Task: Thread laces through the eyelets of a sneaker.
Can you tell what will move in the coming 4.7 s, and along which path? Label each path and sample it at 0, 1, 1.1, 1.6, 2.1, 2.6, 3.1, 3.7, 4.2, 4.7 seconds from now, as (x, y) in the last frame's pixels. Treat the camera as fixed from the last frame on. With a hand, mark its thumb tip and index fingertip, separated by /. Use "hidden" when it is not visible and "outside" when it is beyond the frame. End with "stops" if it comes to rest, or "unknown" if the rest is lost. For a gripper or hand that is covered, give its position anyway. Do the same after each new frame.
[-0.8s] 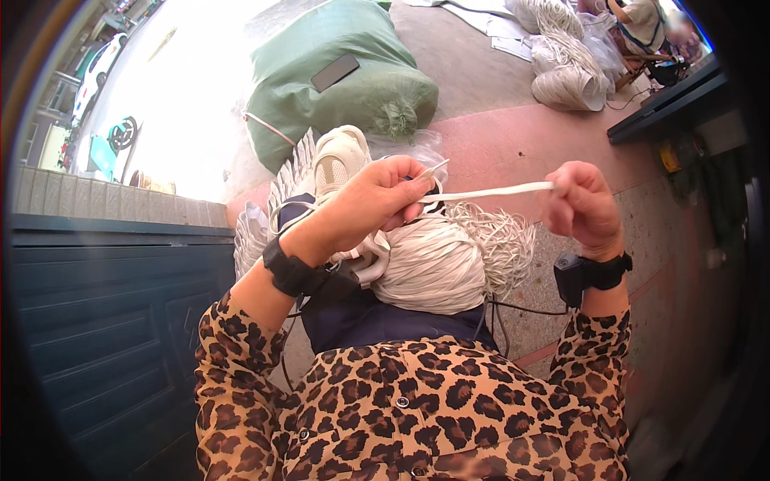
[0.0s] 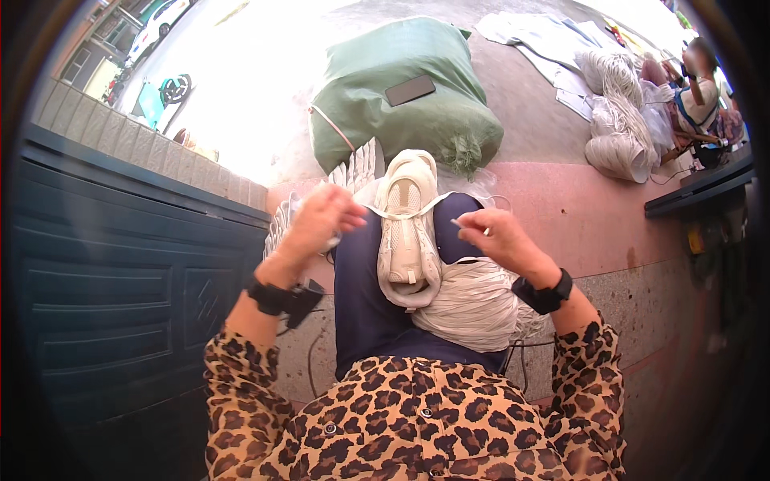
flat cream shoelace: (407, 216) (407, 217) (408, 215) (424, 210) (402, 217) (397, 204) (406, 213) (396, 220) (409, 219) (426, 215)
left hand: (340, 192)/(348, 201) (387, 196)/(389, 186) (391, 203)/(391, 189) (414, 226)/(411, 225) (366, 231)/(373, 225) (384, 216)/(383, 215) (397, 221)/(387, 215) (383, 229)/(394, 221) (392, 246)/(393, 226) (422, 224)/(426, 225)
right hand: (470, 231)/(464, 221) (422, 228)/(431, 219) (418, 232)/(429, 224) (430, 225)/(425, 222) (386, 293)/(389, 284) (405, 209)/(412, 209) (415, 205)/(416, 210) (398, 227)/(410, 230) (418, 254)/(419, 250) (445, 202)/(437, 215)

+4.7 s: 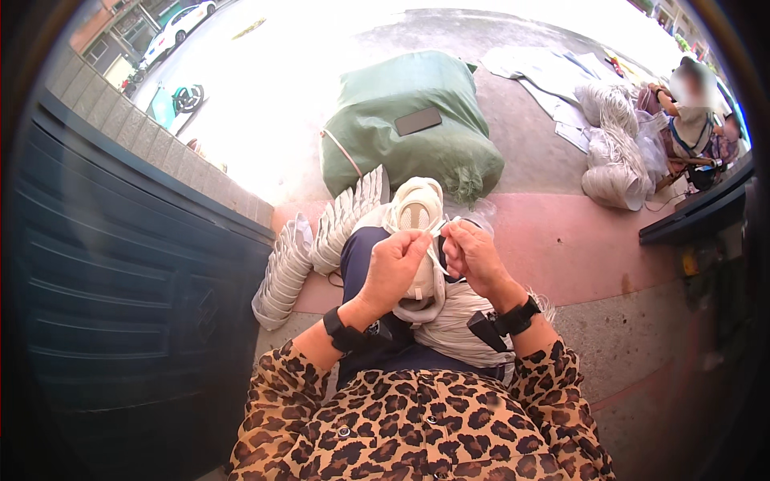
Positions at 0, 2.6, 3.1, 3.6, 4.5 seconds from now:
cream sneaker upper: (417, 249) (414, 258) (409, 264) (419, 251) (419, 251)
flat cream shoelace: (436, 234) hidden hidden (383, 239) (415, 239)
left hand: (433, 241)/(436, 243) (414, 213)/(408, 210) (430, 261)/(442, 232) (99, 230)/(101, 239) (384, 247)/(388, 245)

